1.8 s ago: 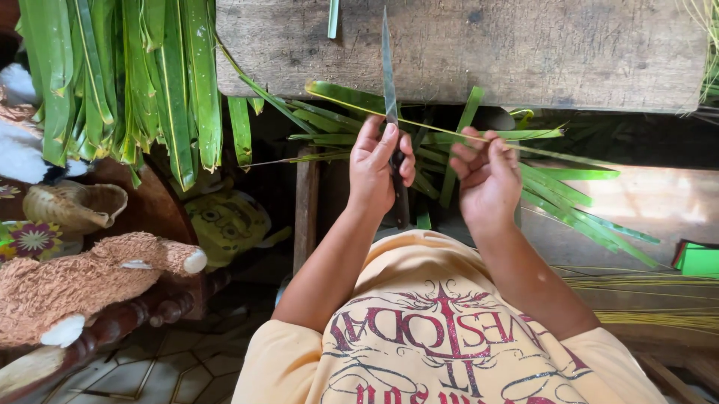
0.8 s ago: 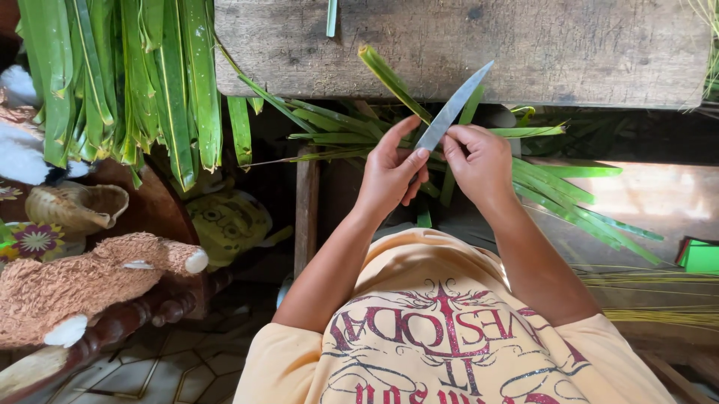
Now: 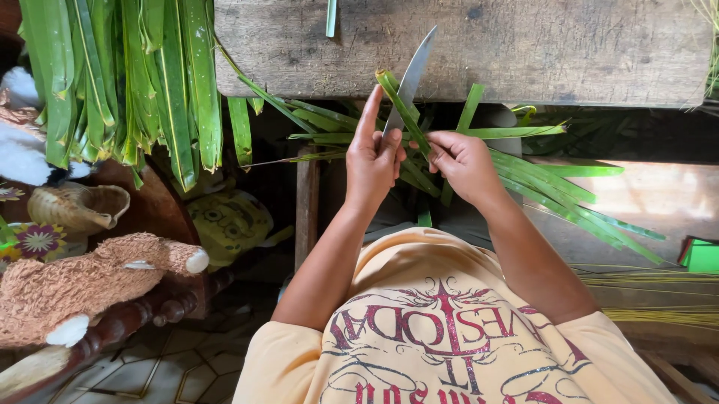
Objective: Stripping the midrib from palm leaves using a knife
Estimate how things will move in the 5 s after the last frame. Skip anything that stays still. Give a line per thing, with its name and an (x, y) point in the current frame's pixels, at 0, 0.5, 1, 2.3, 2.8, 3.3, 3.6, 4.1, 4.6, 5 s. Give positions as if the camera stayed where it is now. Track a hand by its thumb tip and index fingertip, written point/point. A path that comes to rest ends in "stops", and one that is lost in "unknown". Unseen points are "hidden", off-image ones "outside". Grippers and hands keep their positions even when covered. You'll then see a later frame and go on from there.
black-handled kitchen knife: (397, 117) (372, 140) (424, 135) (393, 120) (440, 149) (423, 138) (406, 130) (372, 111) (419, 140) (392, 125)
palm leaf with thin yellow midrib: (427, 146) (429, 140) (432, 141) (437, 137) (449, 133) (435, 133) (434, 135) (441, 131) (433, 131) (436, 134)
left hand: (396, 130)/(376, 90) (370, 118)/(374, 89) (417, 146)/(409, 104) (393, 127)/(386, 97) (441, 156)/(437, 122) (421, 143)/(418, 115) (408, 136)/(399, 104) (376, 126)/(369, 108) (419, 142)/(415, 112) (393, 127)/(388, 101)
right hand: (431, 146)/(418, 139) (438, 147)/(432, 148) (433, 132)/(429, 131) (450, 147)/(444, 143) (453, 141)/(450, 141) (449, 141)/(441, 138) (448, 143)/(441, 141) (454, 140)/(451, 136) (441, 138)/(437, 138) (445, 139)/(441, 138)

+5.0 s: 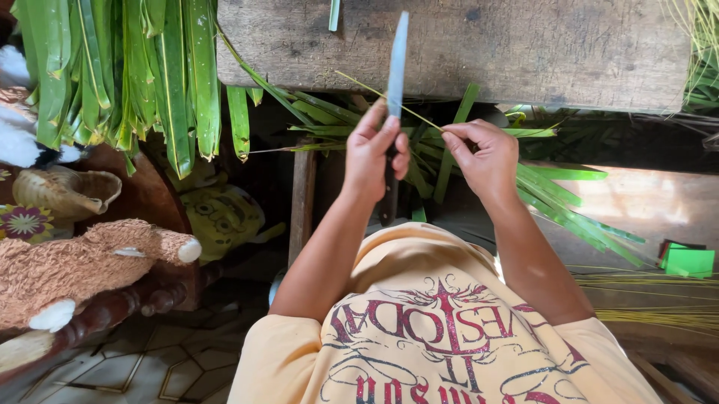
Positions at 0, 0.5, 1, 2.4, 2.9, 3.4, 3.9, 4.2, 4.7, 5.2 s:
black-handled kitchen knife: (393, 118) (373, 107) (399, 120) (431, 142) (416, 133) (441, 150) (432, 145) (439, 150) (400, 129) (371, 112)
left hand: (395, 120)/(389, 94) (374, 111)/(368, 88) (400, 124)/(391, 94) (433, 145)/(428, 112) (419, 137)/(403, 102) (442, 154)/(435, 117) (433, 146)/(430, 117) (441, 151)/(435, 117) (402, 128)/(398, 106) (371, 111)/(360, 91)

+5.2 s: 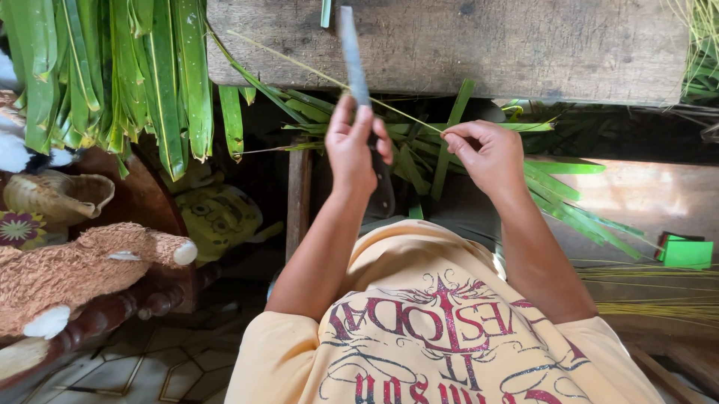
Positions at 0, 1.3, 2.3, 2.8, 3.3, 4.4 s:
black-handled kitchen knife: (364, 110) (434, 143) (401, 125) (426, 137) (372, 114) (352, 119)
left hand: (364, 109)/(353, 89) (434, 149)/(429, 113) (402, 129)/(393, 101) (427, 140)/(422, 107) (375, 117)/(363, 89) (355, 131)/(351, 89)
right hand: (449, 135)/(445, 134) (449, 132)/(441, 135) (442, 136)/(436, 132) (448, 131)/(444, 132) (448, 135)/(445, 131) (468, 123)/(465, 122)

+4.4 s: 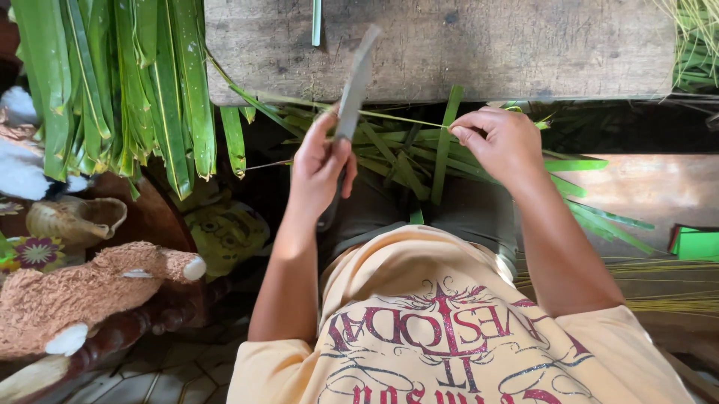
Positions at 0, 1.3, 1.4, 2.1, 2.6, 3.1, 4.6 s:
black-handled kitchen knife: (344, 130) (397, 84) (389, 93) (388, 117) (405, 128) (379, 112) (403, 127)
palm leaf with thin yellow midrib: (421, 122) (411, 95) (417, 98) (417, 124) (420, 124) (421, 135) (418, 129)
left hand: (347, 142)/(341, 102) (401, 83)/(412, 63) (393, 97)/(391, 67) (389, 125)/(381, 91) (405, 135)/(399, 102) (380, 122)/(370, 95) (403, 137)/(395, 107)
right hand: (458, 127)/(455, 126) (419, 107)/(414, 102) (434, 112)/(425, 107) (432, 136)/(428, 129) (426, 131)/(423, 128) (427, 145)/(425, 136) (422, 140)/(421, 128)

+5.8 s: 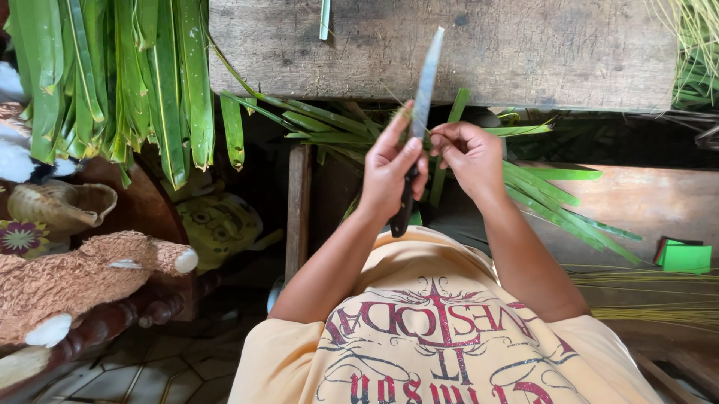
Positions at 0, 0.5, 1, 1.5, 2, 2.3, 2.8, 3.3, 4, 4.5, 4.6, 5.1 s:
black-handled kitchen knife: (417, 132) (407, 125) (419, 130) (408, 120) (341, 90) (404, 116) (366, 104) (404, 125) (414, 136) (431, 154) (424, 149) (402, 132)
left hand: (417, 140)/(407, 103) (409, 133)/(402, 100) (419, 140)/(413, 107) (408, 131)/(401, 99) (349, 101)/(329, 67) (404, 130)/(387, 90) (368, 111)/(355, 79) (405, 135)/(394, 101) (413, 142)/(403, 103) (431, 158)/(426, 121) (424, 151)/(419, 118) (404, 136)/(394, 105)

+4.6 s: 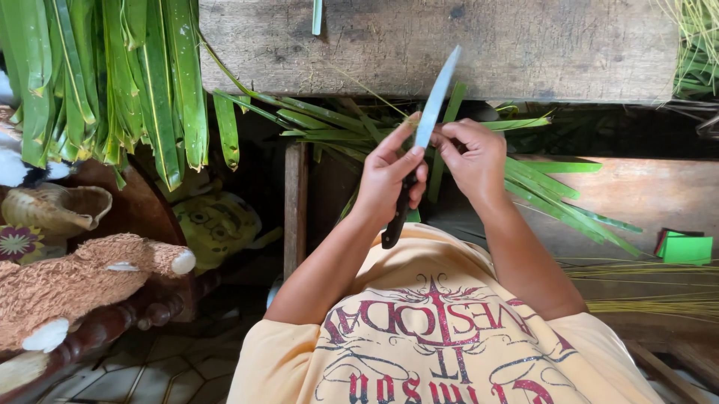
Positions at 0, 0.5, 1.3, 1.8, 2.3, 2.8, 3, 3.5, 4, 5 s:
black-handled kitchen knife: (420, 146) (397, 129) (423, 148) (356, 116) (371, 120) (377, 124) (431, 156) (414, 144) (415, 141) (361, 117)
left hand: (420, 149)/(415, 115) (399, 134)/(389, 101) (424, 150)/(417, 116) (359, 118)/(338, 93) (373, 125)/(356, 96) (377, 128)/(350, 100) (433, 160)/(420, 119) (414, 146)/(409, 115) (417, 144)/(406, 109) (360, 120)/(352, 99)
right hand: (432, 135)/(431, 135) (432, 135)/(430, 131) (432, 135)/(429, 137) (442, 139)/(438, 135) (447, 136)/(444, 132) (448, 137)/(444, 133) (446, 140)/(444, 137) (444, 139)/(439, 135) (439, 138)/(437, 131) (444, 146)/(443, 143)

